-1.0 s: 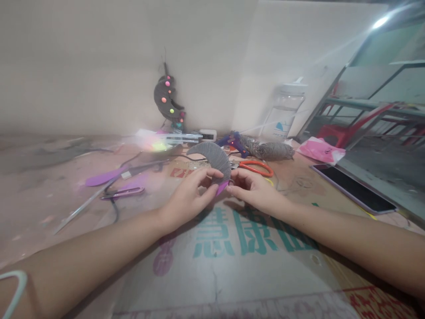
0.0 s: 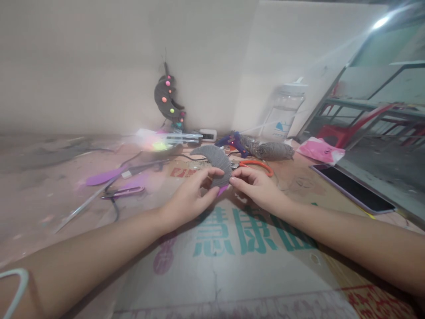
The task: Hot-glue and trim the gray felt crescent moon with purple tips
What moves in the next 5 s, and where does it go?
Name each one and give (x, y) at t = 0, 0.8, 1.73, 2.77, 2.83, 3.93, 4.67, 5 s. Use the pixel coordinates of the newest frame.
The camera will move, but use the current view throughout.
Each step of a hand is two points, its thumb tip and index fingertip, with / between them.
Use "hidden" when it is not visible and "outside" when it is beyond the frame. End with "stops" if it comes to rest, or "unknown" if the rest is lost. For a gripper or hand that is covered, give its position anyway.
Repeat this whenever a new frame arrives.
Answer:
gray crescent moon with purple tip: (221, 164) (223, 165) (226, 164) (240, 149) (239, 148) (208, 165) (217, 179) (218, 185)
left hand: (219, 187)/(222, 175) (221, 188)/(224, 173) (217, 178)/(219, 176) unknown
right hand: (228, 179)/(231, 183) (230, 175)/(235, 184) (234, 170)/(240, 179) (244, 160)/(248, 170) (244, 159)/(248, 170) (224, 178)/(221, 183) unknown

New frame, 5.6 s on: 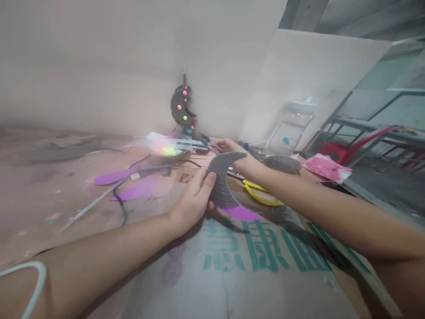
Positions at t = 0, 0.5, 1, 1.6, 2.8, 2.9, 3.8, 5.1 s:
gray crescent moon with purple tip: (218, 181) (217, 179) (216, 179) (217, 179) (215, 179) (216, 179) (221, 186) (224, 191)
pink thread snips: (214, 147) (231, 167) (254, 192) (251, 197) (266, 201) (265, 206) (248, 199) (248, 199)
left hand: (219, 173)/(219, 180) (217, 172)/(220, 174) stops
right hand: (214, 157)/(212, 148) (262, 189)/(248, 182) (257, 197)/(248, 185) (255, 200)/(246, 190) (268, 203)/(253, 190) (270, 208)/(254, 193) (252, 203)/(244, 194) (252, 204)/(245, 194)

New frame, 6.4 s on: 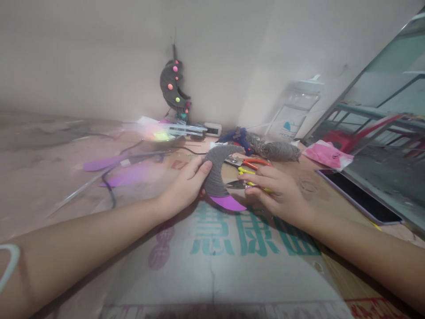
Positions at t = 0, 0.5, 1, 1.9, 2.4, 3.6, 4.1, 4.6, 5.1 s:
gray crescent moon with purple tip: (213, 175) (208, 166) (203, 160) (210, 163) (205, 168) (222, 173) (214, 163) (211, 161) (213, 153)
pink thread snips: (242, 184) (248, 181) (262, 194) (249, 207) (243, 212) hidden (170, 160) stops
left hand: (214, 163)/(212, 174) (209, 158)/(208, 165) (205, 157)/(205, 160) (210, 160)/(211, 164) (220, 168)/(216, 172) (223, 170)/(212, 182) (213, 158)/(208, 170) (212, 158)/(213, 169) (212, 163)/(214, 172)
right hand: (248, 188)/(238, 180) (253, 182)/(244, 180) (256, 190)/(260, 214) (243, 180)/(241, 177) (245, 197)/(245, 202) (233, 169)/(223, 161) (186, 152)/(181, 150) (215, 182)/(207, 175) (224, 172)/(228, 172)

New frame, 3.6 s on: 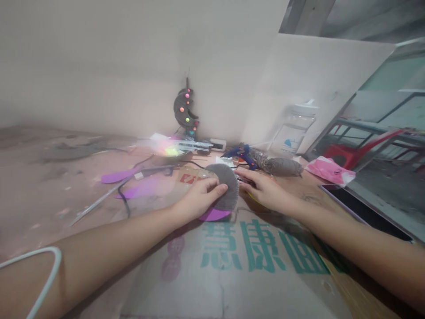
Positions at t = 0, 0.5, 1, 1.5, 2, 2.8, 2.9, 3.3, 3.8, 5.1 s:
gray crescent moon with purple tip: (228, 187) (221, 178) (219, 176) (220, 169) (212, 171) (212, 170) (211, 170) (208, 168) stops
blue hot glue gun: (243, 153) (243, 153) (243, 153) (243, 153) (243, 153) (249, 143) (259, 142) (277, 177) (266, 187) (261, 194)
left hand: (230, 185)/(219, 196) (221, 173)/(215, 184) (220, 174)/(221, 183) (220, 178)/(221, 186) (216, 174)/(214, 183) (218, 174)/(215, 180) (218, 174)/(215, 179) (216, 173)/(211, 180) (212, 171)/(209, 178) (216, 172)/(211, 178)
right hand: (238, 184)/(229, 175) (195, 167)/(190, 164) (223, 196)/(214, 189) (230, 186)/(234, 186) (258, 156)/(261, 156) (247, 152)/(249, 155) (250, 153)/(254, 163) (260, 182)/(259, 181) (255, 194)/(256, 194) (248, 202)/(253, 199)

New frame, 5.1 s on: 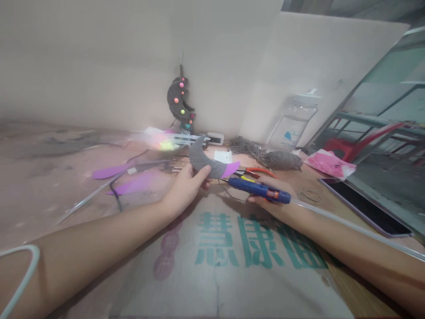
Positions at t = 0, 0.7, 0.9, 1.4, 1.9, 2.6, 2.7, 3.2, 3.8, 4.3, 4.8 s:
blue hot glue gun: (259, 189) (259, 189) (259, 188) (259, 188) (261, 187) (263, 183) (264, 183) (265, 178) (265, 172) (257, 145) (237, 148)
right hand: (246, 197)/(251, 194) (245, 196)/(252, 192) (245, 197)/(251, 192) (245, 196)/(251, 191) (248, 193)/(249, 185) (250, 189)/(254, 188) (250, 188)/(254, 187) (253, 183)/(256, 181) (255, 178)/(255, 181) (251, 151)/(249, 161) (233, 154)/(235, 158)

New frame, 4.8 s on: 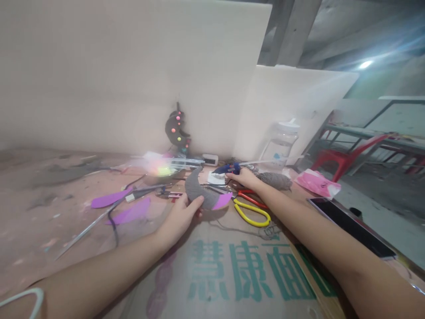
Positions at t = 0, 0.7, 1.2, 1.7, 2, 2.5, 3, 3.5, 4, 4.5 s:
gray crescent moon with purple tip: (198, 192) (196, 192) (197, 190) (207, 199) (207, 193) (209, 200) (208, 200) (209, 201) stops
left hand: (207, 195)/(200, 202) (207, 196)/(200, 201) (206, 195)/(203, 202) (211, 204)/(207, 184) (210, 216)/(215, 197) (214, 225)/(216, 209) (219, 222)/(213, 206) (222, 229)/(213, 210) (216, 228)/(212, 212) (218, 231)/(212, 216)
right hand: (226, 175)/(228, 178) (246, 187)/(245, 187) (219, 233)/(223, 222) (223, 239)/(218, 241) (225, 239)/(222, 245) (231, 241)/(223, 244) (241, 210)/(240, 212) (237, 214)/(239, 219) (236, 216)/(242, 222) (235, 213)/(239, 219)

